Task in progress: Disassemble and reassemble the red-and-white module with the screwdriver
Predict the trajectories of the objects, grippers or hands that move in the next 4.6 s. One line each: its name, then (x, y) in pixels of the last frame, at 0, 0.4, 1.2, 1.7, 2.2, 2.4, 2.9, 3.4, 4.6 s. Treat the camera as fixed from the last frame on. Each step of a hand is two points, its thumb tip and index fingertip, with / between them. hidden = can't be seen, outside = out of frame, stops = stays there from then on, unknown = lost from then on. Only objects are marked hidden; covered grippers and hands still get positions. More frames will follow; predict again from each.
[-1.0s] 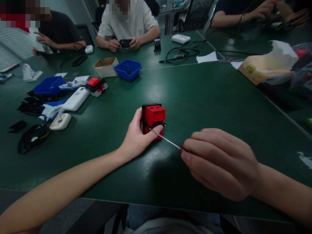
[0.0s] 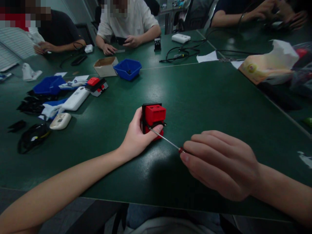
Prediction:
red module with black frame: (154, 120) (154, 120) (154, 119) (121, 97) (91, 102) (93, 104) (96, 103) (91, 106) (91, 106)
screwdriver: (179, 149) (179, 150) (180, 148) (181, 127) (182, 124) (188, 117) (190, 113) (192, 111) (194, 106)
black plastic frame: (97, 85) (97, 85) (97, 85) (97, 85) (97, 85) (97, 85) (97, 85) (103, 82) (188, 132)
left hand: (165, 126)/(155, 112) (165, 127)/(155, 112) (164, 127)/(155, 112) (120, 111)/(116, 92) (96, 113)/(84, 98) (98, 112)/(84, 100) (97, 112)/(82, 98) (116, 86)/(102, 79) (178, 137)/(181, 116)
right hand: (188, 162)/(179, 159) (190, 164)/(179, 161) (186, 160)/(178, 156) (187, 133)/(179, 129) (190, 130)/(181, 126) (192, 122)/(185, 118) (194, 116)/(188, 114) (195, 115)/(190, 112) (197, 109)/(190, 109)

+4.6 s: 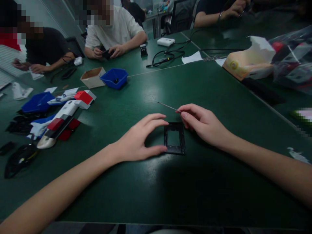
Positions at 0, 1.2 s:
red-and-white module: (85, 98) (134, 125)
left hand: (163, 145)/(166, 123) (140, 122)/(133, 114)

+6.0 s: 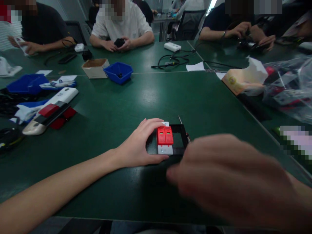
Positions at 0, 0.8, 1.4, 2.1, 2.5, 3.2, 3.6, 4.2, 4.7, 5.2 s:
black plastic frame: (177, 138) (181, 136) (187, 122) (168, 141) (167, 139) (168, 139) (165, 141) (168, 137) stops
red-and-white module: (165, 138) (166, 141) (166, 140) (165, 138) (166, 137) (167, 138) (168, 143) (170, 142) stops
left hand: (165, 158)/(167, 126) (167, 163)/(169, 132) (168, 163)/(164, 115) (168, 171)/(166, 118) (166, 161)/(166, 119) (168, 164)/(167, 122) (168, 160)/(168, 128) (166, 156)/(169, 132) stops

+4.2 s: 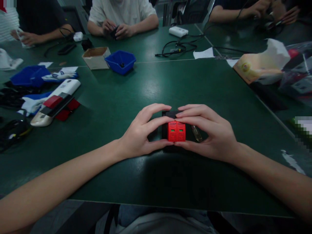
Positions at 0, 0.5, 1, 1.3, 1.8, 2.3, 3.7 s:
red-and-white module: (176, 131) (176, 131) (176, 131) (175, 129) (174, 131) (174, 129) (171, 123)
left hand: (172, 145)/(175, 122) (172, 145)/(174, 122) (172, 144)/(174, 121) (173, 141)/(176, 120) (173, 141)/(175, 123) (172, 151)/(176, 119) (165, 143)/(175, 117)
right hand: (175, 142)/(176, 124) (174, 141)/(174, 124) (175, 142)/(174, 123) (175, 142)/(172, 121) (176, 140)/(174, 124) (175, 139)/(173, 119) (176, 130)/(175, 111)

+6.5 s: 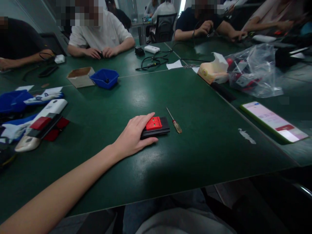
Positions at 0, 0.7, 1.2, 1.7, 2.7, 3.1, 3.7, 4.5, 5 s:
black plastic frame: (156, 126) (156, 126) (156, 126) (156, 125) (156, 126) (155, 125) (133, 108) (129, 108) (129, 109)
red-and-white module: (154, 124) (154, 123) (154, 124) (154, 124) (154, 123) (154, 125) (139, 110) (135, 112) (129, 112)
left hand: (156, 137)/(155, 114) (154, 132)/(153, 118) (154, 132)/(154, 119) (154, 132)/(154, 119) (155, 132)/(154, 118) (155, 130)/(156, 121) (131, 107)/(136, 104) (142, 118)/(132, 104) (134, 109)/(128, 105)

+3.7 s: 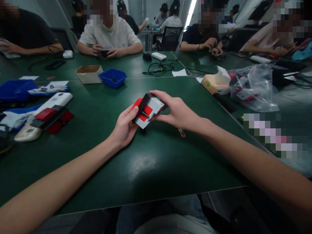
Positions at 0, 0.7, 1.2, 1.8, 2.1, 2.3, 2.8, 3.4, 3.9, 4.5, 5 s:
black plastic frame: (142, 108) (137, 107) (138, 108) (146, 114) (148, 117) (148, 117) (152, 117) (153, 116) stops
red-and-white module: (148, 110) (143, 112) (137, 111) (149, 117) (152, 120) (152, 119) (157, 120) (158, 119) (159, 120) stops
small black clip: hidden hidden (149, 133) (160, 140) (156, 139) (156, 139) (158, 132) stops
left hand: (141, 107)/(144, 104) (149, 119)/(141, 104) (143, 109)/(136, 105) (157, 125)/(149, 112) (159, 125)/(151, 114) (160, 126)/(152, 113) (164, 137)/(156, 113) (162, 135)/(157, 111) stops
right hand: (152, 119)/(148, 95) (149, 122)/(148, 102) (147, 140)/(145, 130) (163, 143)/(159, 140) (161, 140)/(158, 141) (164, 139)/(158, 140) (165, 133)/(157, 135) (166, 132)/(158, 133) (165, 132)/(160, 130) (167, 132)/(159, 131) (166, 132)/(162, 133)

